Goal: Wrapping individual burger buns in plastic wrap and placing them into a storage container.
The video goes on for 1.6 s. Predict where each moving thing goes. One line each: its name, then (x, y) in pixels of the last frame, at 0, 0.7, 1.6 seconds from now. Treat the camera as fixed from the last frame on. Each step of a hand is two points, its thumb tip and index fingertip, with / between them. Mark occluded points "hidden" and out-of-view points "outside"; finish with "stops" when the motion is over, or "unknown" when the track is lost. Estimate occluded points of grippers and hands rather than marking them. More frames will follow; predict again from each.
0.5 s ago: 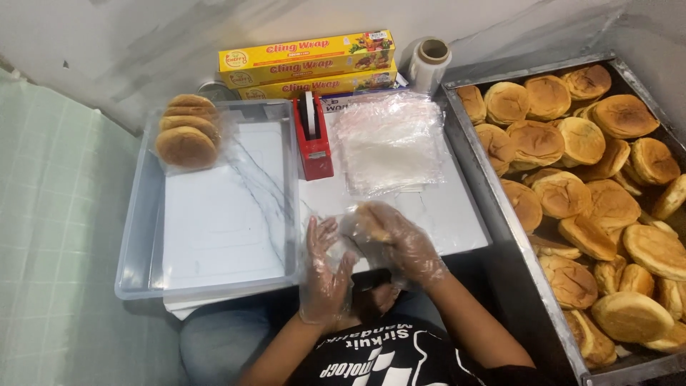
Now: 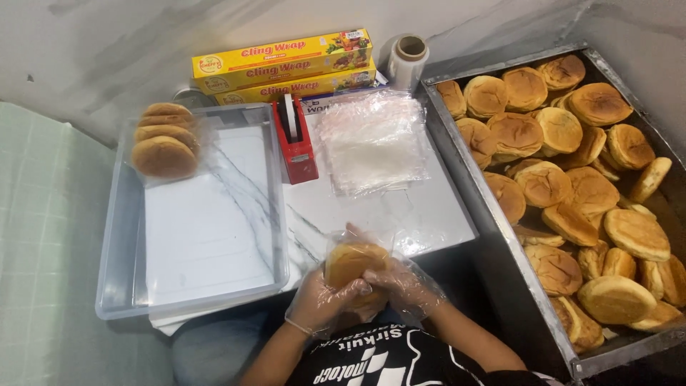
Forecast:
burger bun in clear plastic wrap: (355, 266) (281, 289) (179, 167)
left hand: (364, 284)/(356, 265) (284, 311)/(284, 280) (171, 179)/(163, 154)
right hand: (363, 226)/(369, 251) (410, 202)/(378, 206) (397, 201)/(375, 205)

